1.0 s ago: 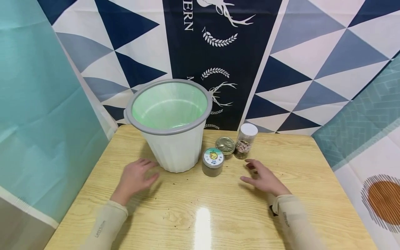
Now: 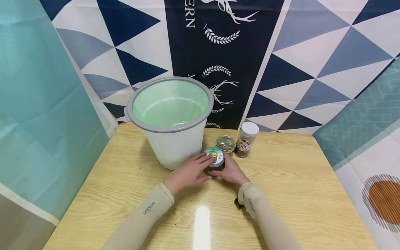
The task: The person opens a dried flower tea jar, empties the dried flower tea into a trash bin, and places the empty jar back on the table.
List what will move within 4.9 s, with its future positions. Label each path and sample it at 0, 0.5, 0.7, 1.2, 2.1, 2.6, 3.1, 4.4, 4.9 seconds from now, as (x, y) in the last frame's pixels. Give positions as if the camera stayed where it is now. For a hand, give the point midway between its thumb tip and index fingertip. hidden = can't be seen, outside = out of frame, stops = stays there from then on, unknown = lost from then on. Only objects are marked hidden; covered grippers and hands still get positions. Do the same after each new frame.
clear plastic tea jar: (216, 163) (218, 169) (220, 170) (223, 169) (225, 169) stops
round jar lid with printed label and white underside: (214, 156) (218, 160) (219, 161) (220, 160) (220, 163) (219, 163) (218, 165) stops
left hand: (220, 168) (231, 162) (234, 162) (235, 160) (235, 163) stops
right hand: (219, 160) (223, 164) (222, 165) (223, 166) (225, 167) (228, 167) stops

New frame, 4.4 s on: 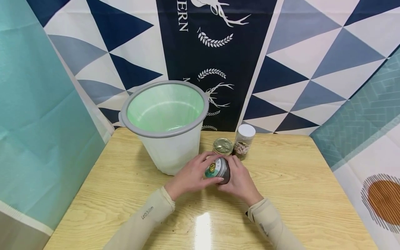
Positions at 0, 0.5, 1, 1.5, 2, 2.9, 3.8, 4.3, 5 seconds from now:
clear plastic tea jar: (224, 172) (224, 173) (224, 173) (224, 173) (224, 169) (227, 169) (243, 156) (242, 157) (243, 135)
round jar lid with printed label and white underside: (214, 168) (214, 170) (213, 170) (211, 170) (205, 170) (173, 192) (162, 185) stops
left hand: (230, 168) (231, 169) (229, 170) (227, 168) (216, 170) (183, 191) (169, 186) (168, 186) (150, 128)
right hand: (225, 172) (226, 173) (226, 173) (227, 173) (229, 171) (230, 169) (244, 156) (244, 156) (244, 136)

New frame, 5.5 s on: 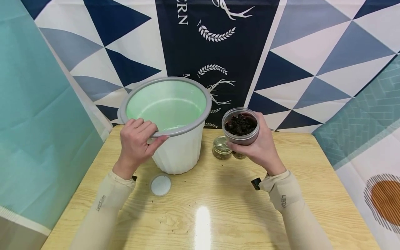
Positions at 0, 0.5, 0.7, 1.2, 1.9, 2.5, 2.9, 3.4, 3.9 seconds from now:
clear plastic tea jar: (241, 127) (232, 85) (217, 76) (203, 79) (193, 80) (193, 79) (194, 78) (195, 76) (196, 76)
white trash bin with gray rim and green liner: (169, 124) (175, 129) stops
left hand: (166, 136) (171, 141) stops
right hand: (242, 127) (233, 90) (221, 81) (210, 82) (201, 80) (200, 79) (201, 76) (204, 72) (205, 72)

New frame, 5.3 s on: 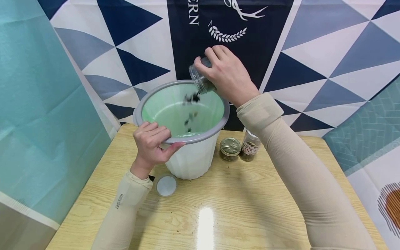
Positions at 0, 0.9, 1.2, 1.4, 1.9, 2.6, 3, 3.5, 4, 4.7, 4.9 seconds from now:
clear plastic tea jar: (204, 74) (201, 72) (201, 72) (201, 72) (202, 72) (202, 72) (202, 72) (202, 74) (204, 75) (230, 85) (241, 99)
left hand: (179, 143) (179, 143) (180, 142) (179, 143) (179, 143) (179, 143) (179, 143) (179, 143) (180, 138) (185, 133) (196, 143)
right hand: (211, 64) (209, 59) (208, 58) (208, 58) (209, 57) (209, 58) (209, 57) (210, 59) (213, 61) (236, 84) (245, 99)

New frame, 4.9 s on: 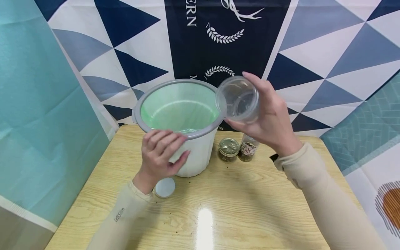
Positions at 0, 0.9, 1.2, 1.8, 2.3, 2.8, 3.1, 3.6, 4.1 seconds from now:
clear plastic tea jar: (238, 99) (230, 161) (222, 168) (204, 176) (195, 183) (192, 186) (191, 186) (192, 188) hidden
left hand: (194, 143) (213, 176) (209, 183) (197, 188) (191, 193) (189, 192) (187, 191) (191, 187) (220, 183)
right hand: (242, 99) (233, 160) (227, 168) (209, 176) (201, 183) (198, 184) (197, 185) (217, 169) (231, 147)

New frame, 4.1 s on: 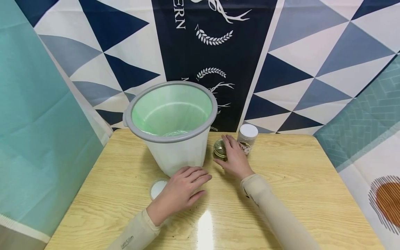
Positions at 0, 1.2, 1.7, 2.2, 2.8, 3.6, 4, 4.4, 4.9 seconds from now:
short jar with gold lid: (223, 150) (223, 156) (227, 154) (223, 160) (215, 175) stops
left hand: (215, 185) (213, 183) (212, 181) (215, 174) (224, 178) (227, 176) stops
right hand: (225, 147) (225, 154) (230, 154) (227, 159) (218, 176) stops

